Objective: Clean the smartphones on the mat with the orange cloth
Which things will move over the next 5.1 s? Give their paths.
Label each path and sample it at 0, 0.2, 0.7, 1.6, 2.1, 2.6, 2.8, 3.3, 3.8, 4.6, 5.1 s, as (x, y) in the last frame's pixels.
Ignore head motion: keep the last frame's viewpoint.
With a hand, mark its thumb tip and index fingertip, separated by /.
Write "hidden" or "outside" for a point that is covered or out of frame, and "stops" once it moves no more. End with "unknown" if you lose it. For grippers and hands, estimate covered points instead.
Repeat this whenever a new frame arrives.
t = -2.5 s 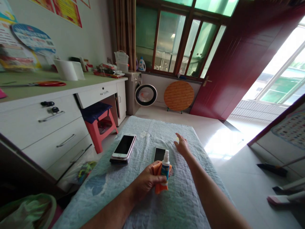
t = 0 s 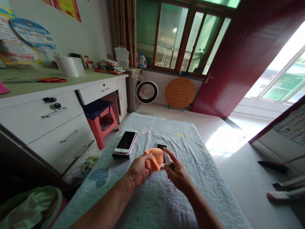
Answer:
small spray bottle with blue label: (168, 162) (166, 167) (166, 165) (164, 167) (168, 162) (167, 163) (163, 167) (169, 163) (165, 166) (183, 133) (181, 133)
left hand: (154, 154)/(156, 152) (153, 153)/(158, 150) (153, 152)/(159, 150) (152, 151)/(159, 150) stops
right hand: (165, 167)/(164, 149) (165, 171)/(159, 153) (166, 169)/(161, 155) (165, 172)/(158, 158) (167, 166)/(163, 153) (167, 167)/(163, 154) (165, 172)/(158, 158) (169, 166)/(165, 153) (165, 169)/(159, 155) (182, 133)/(185, 130) (178, 135)/(182, 129)

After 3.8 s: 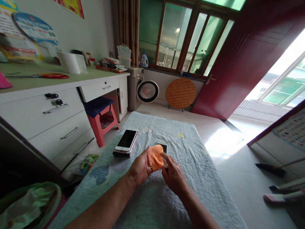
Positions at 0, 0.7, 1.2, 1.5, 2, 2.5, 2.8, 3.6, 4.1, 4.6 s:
small spray bottle with blue label: (166, 165) (184, 134) stops
left hand: (151, 147)/(160, 148) (152, 148)/(160, 148) (152, 148)/(160, 148) (152, 148)/(159, 148) (152, 148)/(160, 148) (152, 149)/(159, 149) (152, 149)/(160, 149) (154, 153)/(158, 150) stops
right hand: (165, 169)/(160, 154) (182, 133)/(185, 130) (179, 136)/(182, 129) (182, 137)/(182, 133) (175, 139)/(175, 139) (185, 126)/(183, 124) (184, 127)/(182, 127) (184, 129)/(188, 122) (164, 153)/(161, 153) (171, 149)/(171, 152)

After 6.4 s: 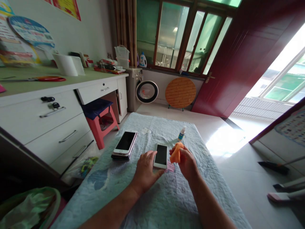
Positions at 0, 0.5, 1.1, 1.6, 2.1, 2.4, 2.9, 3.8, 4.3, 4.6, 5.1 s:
orange cloth: (176, 153) (171, 151) (162, 153) (167, 148) (159, 152) (158, 155) (160, 150) (161, 147) (163, 148) (162, 147) (162, 145)
white smartphone: (161, 156) (162, 156) (161, 156) (162, 159) (161, 163) (160, 162) (157, 162) (157, 160) stops
left hand: (164, 170)/(157, 153) (166, 167)/(156, 149) (163, 163)/(156, 146) (163, 169)/(156, 150) (164, 172)/(158, 150) (164, 171)/(155, 150) (165, 171)/(160, 154) stops
right hand: (180, 149)/(176, 147) (169, 153)/(168, 152) (163, 157)/(159, 159) (167, 153)/(163, 152) (160, 156)/(155, 156) (162, 159)/(157, 159) (163, 155)/(157, 154) (161, 154)/(157, 149) (161, 155)/(161, 149) (163, 153)/(160, 149) (162, 153)/(159, 145)

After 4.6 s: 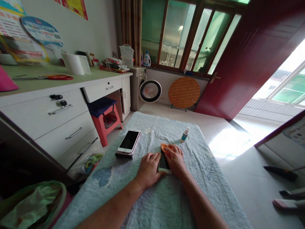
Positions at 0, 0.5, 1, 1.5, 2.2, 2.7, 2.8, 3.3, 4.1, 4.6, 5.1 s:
orange cloth: (164, 148) (165, 145) (167, 148) (160, 145) (168, 146) (166, 163) (165, 167) (170, 152) (160, 167) (168, 151) (160, 167)
left hand: (166, 173)/(162, 155) (166, 173)/(163, 155) (167, 172)/(163, 155) (167, 171)/(163, 154) (169, 172)/(162, 155) (168, 172)/(162, 155) (168, 170)/(162, 155) (168, 172)/(162, 155) (166, 170)/(161, 149) (166, 171)/(161, 152) (165, 170)/(162, 154)
right hand: (166, 153)/(163, 149) (165, 154)/(162, 145) (167, 152)/(165, 146) (162, 150)/(158, 145) (169, 149)/(166, 147) (168, 166)/(167, 171) (167, 169)/(167, 177) (168, 155)/(167, 149) (160, 168)/(160, 174) (167, 155)/(164, 154) (162, 168)/(159, 174)

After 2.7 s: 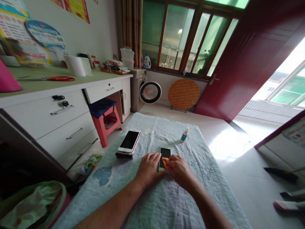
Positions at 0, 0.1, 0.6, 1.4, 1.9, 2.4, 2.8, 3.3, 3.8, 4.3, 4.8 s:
orange cloth: (165, 162) (165, 167) (170, 152) (160, 167) (168, 151) (160, 166) (171, 167) (163, 167) (168, 155) (170, 152) (161, 143)
left hand: (167, 171)/(162, 155) (167, 170)/(162, 155) (167, 172)/(162, 155) (166, 170)/(161, 149) (166, 171)/(161, 152) (165, 170)/(162, 154) (163, 172)/(163, 156) (161, 170)/(162, 155) (162, 169)/(162, 155) (164, 168)/(162, 155) (165, 168)/(165, 155)
right hand: (168, 166)/(166, 171) (166, 169)/(167, 176) (168, 154)/(167, 149) (160, 167)/(160, 173) (167, 155)/(164, 154) (162, 167)/(158, 173) (175, 168)/(172, 174) (166, 167)/(163, 172) (169, 158)/(165, 160) (169, 154)/(168, 156) (161, 146)/(160, 147)

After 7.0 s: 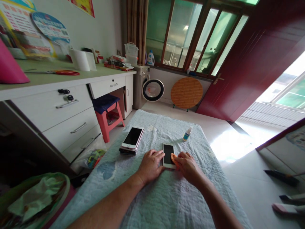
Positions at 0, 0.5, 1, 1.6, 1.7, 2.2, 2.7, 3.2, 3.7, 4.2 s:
orange cloth: (174, 158) (165, 141) (169, 141) (172, 150) (173, 155) (164, 163) (172, 156) (165, 161) (171, 163) (165, 163)
left hand: (165, 167)/(166, 154) (168, 169)/(167, 155) (172, 169)/(167, 156) (169, 168)/(166, 155) (168, 168)/(166, 155) (165, 166)/(165, 154) (165, 166)/(165, 154) (166, 166)/(165, 154) (165, 166)/(165, 154) (164, 164)/(165, 154)
right hand: (174, 159)/(172, 162) (168, 142)/(164, 142) (171, 142)/(168, 142) (174, 154)/(172, 158) (175, 158)/(173, 164) (166, 165)/(163, 170) (173, 159)/(172, 164) (167, 165)/(164, 167) (174, 165)/(171, 170) (167, 165)/(165, 169)

